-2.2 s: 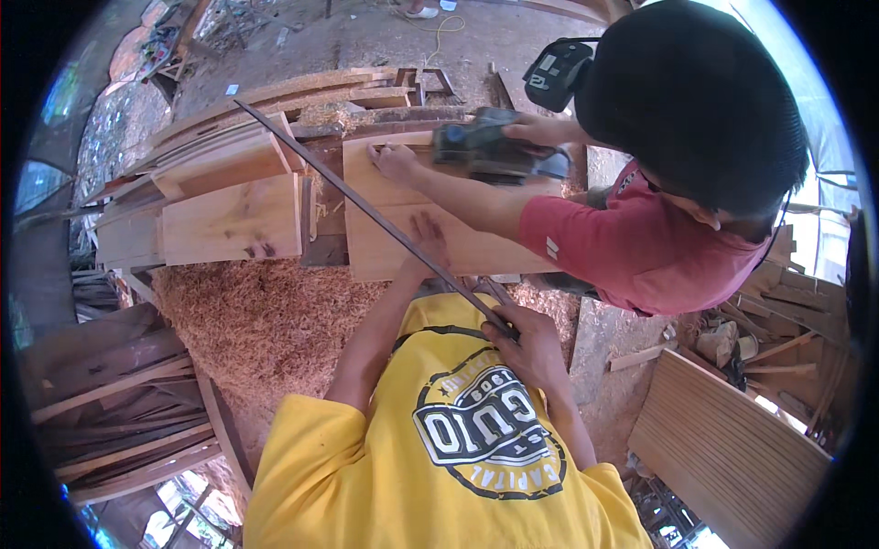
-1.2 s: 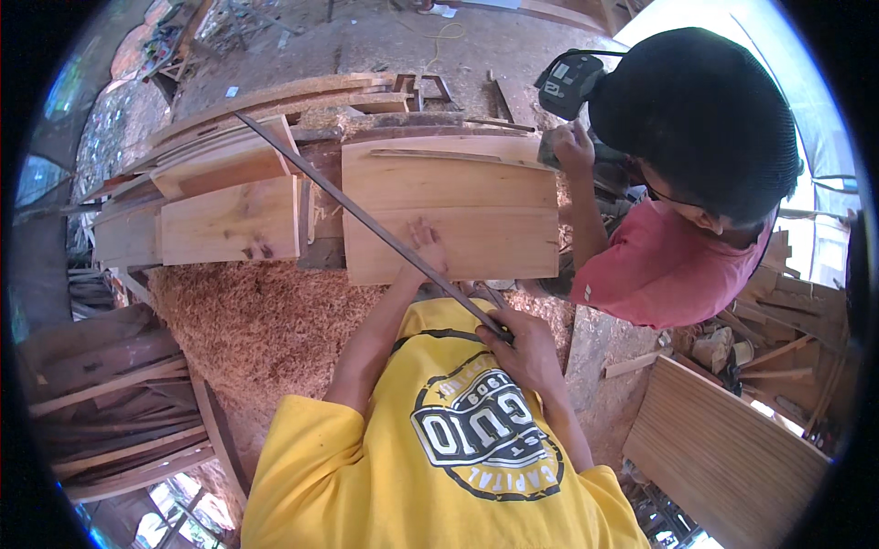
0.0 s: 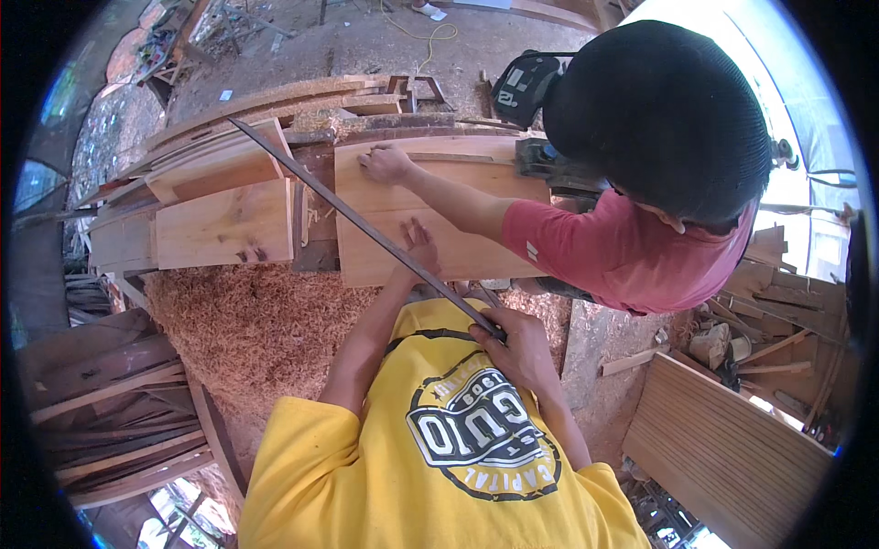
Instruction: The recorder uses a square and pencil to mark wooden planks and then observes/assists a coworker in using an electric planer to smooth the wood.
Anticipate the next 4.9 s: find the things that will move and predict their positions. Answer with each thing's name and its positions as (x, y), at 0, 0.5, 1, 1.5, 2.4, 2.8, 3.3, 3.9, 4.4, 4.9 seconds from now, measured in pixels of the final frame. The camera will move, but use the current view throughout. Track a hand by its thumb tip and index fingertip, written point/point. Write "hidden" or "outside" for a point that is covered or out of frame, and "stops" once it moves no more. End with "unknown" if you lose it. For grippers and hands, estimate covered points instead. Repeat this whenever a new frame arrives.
black metal framing square: (383, 240) (385, 239) (375, 248) (364, 264) (357, 267) (399, 252) (349, 220) (320, 272) (350, 257) (333, 294)
left hand: (437, 265)/(422, 228) (433, 264)/(421, 227) (399, 258)/(374, 228) (395, 264)/(370, 236) (419, 278)/(389, 253) (425, 270)/(399, 249) (425, 248)/(412, 234) (416, 244)/(403, 230) (420, 256)/(406, 242) (412, 282)/(383, 263)
right hand: (477, 333)/(485, 318) (476, 331)/(483, 316) (474, 328)/(480, 314) (470, 333)/(476, 314) (471, 333)/(477, 317) (481, 312)/(485, 305) (472, 280)/(478, 279) (453, 304)/(456, 293) (461, 303)/(470, 297) (460, 337)/(467, 324)

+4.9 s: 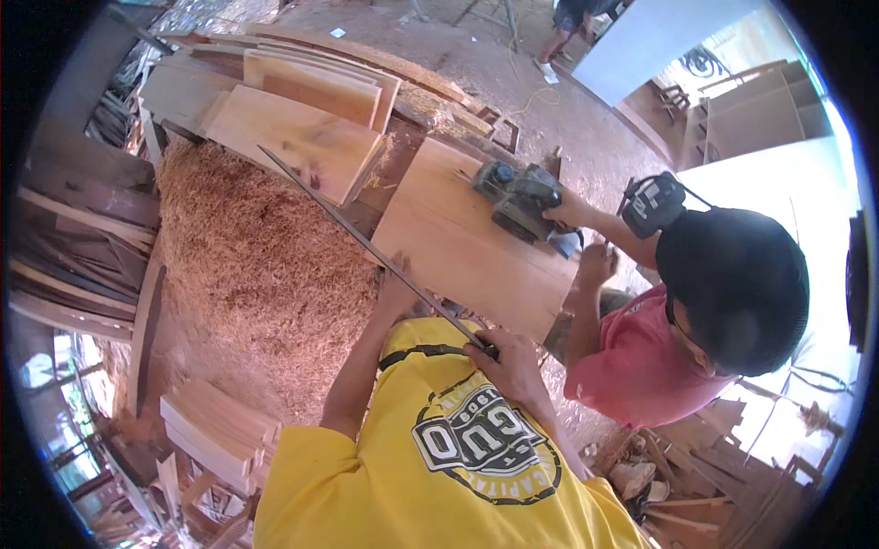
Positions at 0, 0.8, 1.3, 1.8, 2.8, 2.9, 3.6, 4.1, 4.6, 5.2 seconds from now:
black metal framing square: (378, 254) (394, 259) (396, 273) (401, 235) (386, 261) (388, 257) (387, 254) (399, 259) (442, 247) (441, 252)
right hand: (470, 349)/(477, 342) (475, 350)/(483, 345) (471, 356)/(479, 348) (490, 338)/(493, 333) (467, 350)/(477, 342) (469, 347)/(478, 341) (469, 346)/(478, 339) (472, 350)/(480, 345) (489, 354)/(496, 348) (488, 358)/(494, 353)

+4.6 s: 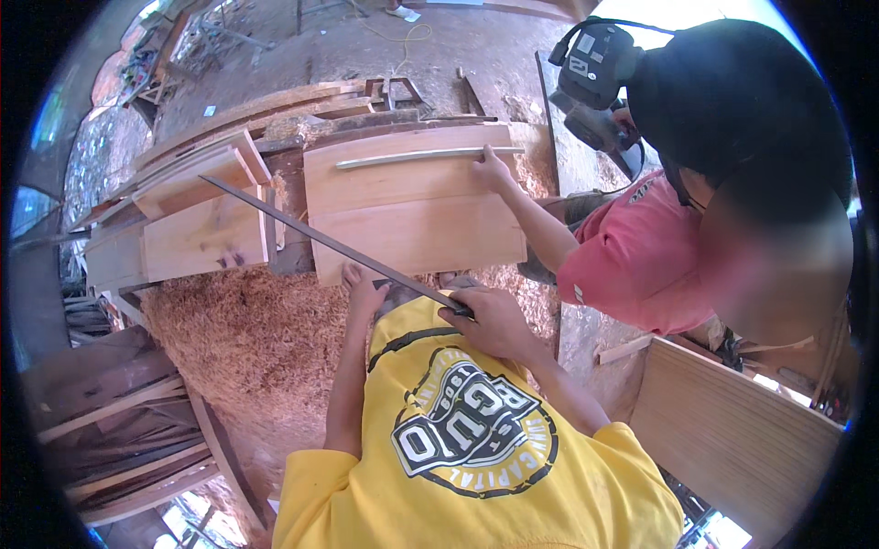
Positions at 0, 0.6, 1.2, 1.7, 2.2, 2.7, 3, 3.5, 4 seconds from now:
black metal framing square: (341, 248) (341, 254) (333, 261) stops

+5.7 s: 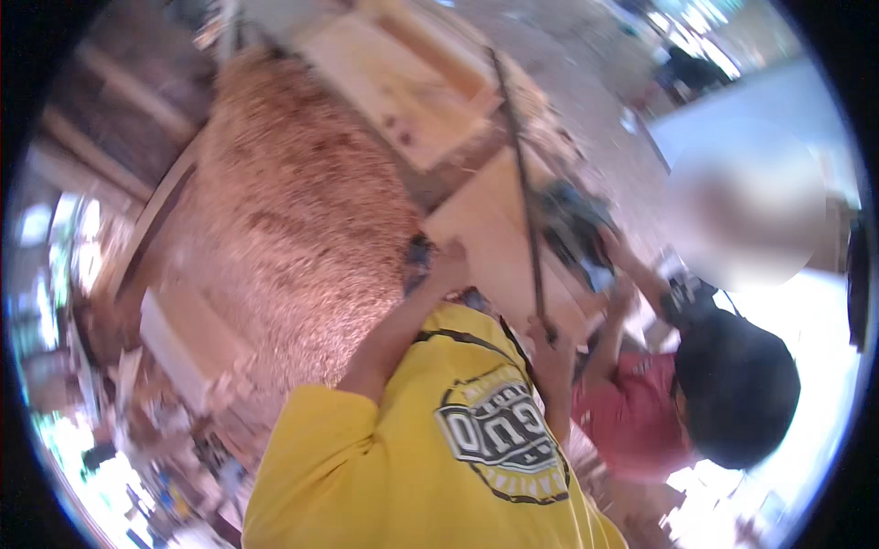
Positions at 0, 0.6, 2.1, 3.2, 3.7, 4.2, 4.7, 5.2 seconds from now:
black metal framing square: (529, 206) (551, 224) (516, 238) (510, 229) (531, 235) (551, 245) (534, 242) (548, 230)
left hand: (461, 268)/(456, 244) (466, 275)/(470, 244) (489, 268)/(507, 256) (484, 278)/(507, 264) (486, 278)/(506, 263) (487, 280)/(505, 266) (487, 278)/(501, 265) (492, 340)/(497, 331)
right hand: (536, 320)/(537, 316) (540, 344)/(540, 341) (516, 353)/(523, 350) (514, 354)/(523, 349) (521, 355)/(527, 350) (529, 359)/(532, 361) (521, 358)/(525, 359) (551, 350)/(545, 343)

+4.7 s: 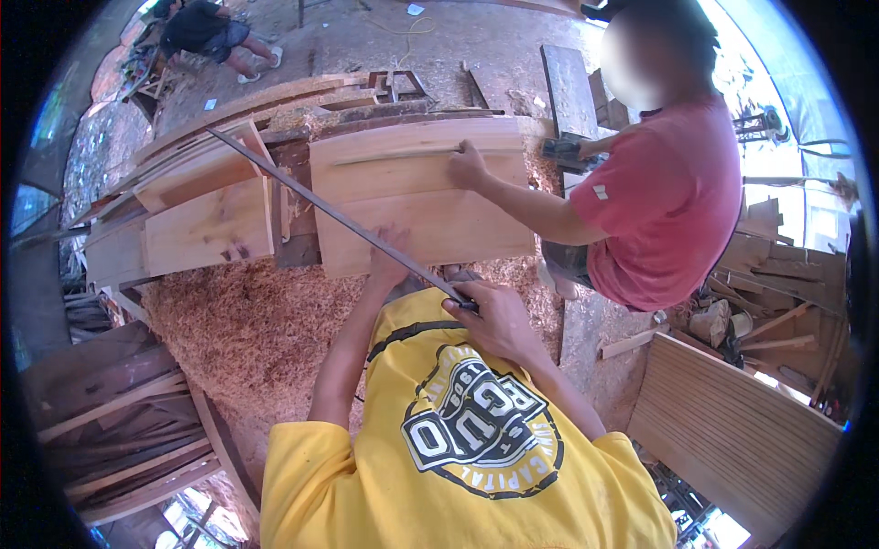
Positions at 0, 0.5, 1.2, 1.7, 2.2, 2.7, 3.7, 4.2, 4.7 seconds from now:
black metal framing square: (350, 224) (376, 184) (450, 154) (482, 180) (499, 195) (500, 190) stops
left hand: (408, 252)/(405, 231) (455, 292)/(455, 278) (404, 295)/(396, 284) (384, 304)/(377, 301) (384, 303)/(375, 302) (386, 300)/(381, 299) (379, 273)/(378, 270) stops
right hand: (448, 306)/(460, 297) (468, 269)/(463, 266) (483, 225)/(473, 246) (497, 228)/(486, 243) (504, 233)/(496, 241) (514, 281)/(514, 278) (515, 266)/(514, 270) stops

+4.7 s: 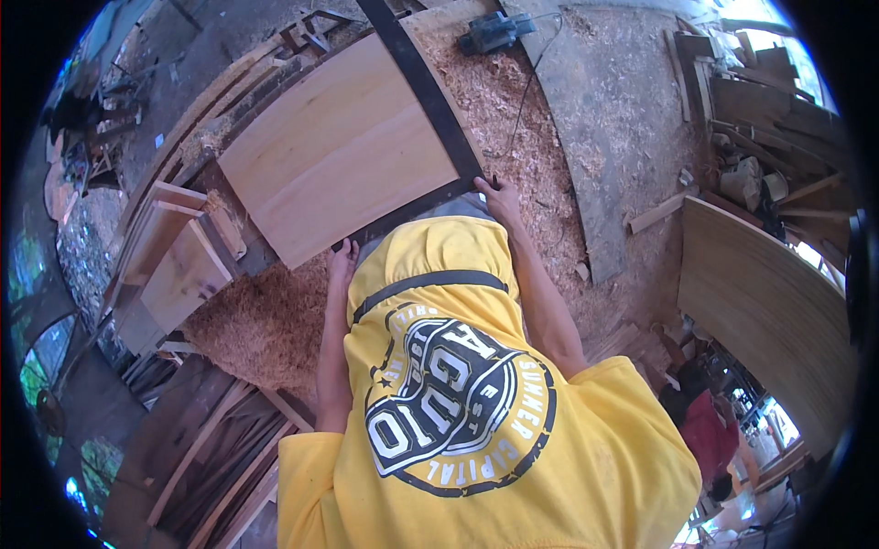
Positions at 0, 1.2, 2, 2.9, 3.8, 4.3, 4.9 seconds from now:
pencil: (494, 180) (495, 179) (491, 181) (492, 176) (418, 13) (428, 29) (449, 73)
right hand: (474, 181)/(478, 184) (479, 180)/(479, 183) (474, 183)/(476, 188) (477, 178)/(479, 187) (422, 14)/(423, 12) (430, 32)/(430, 31) (454, 73)/(455, 71)

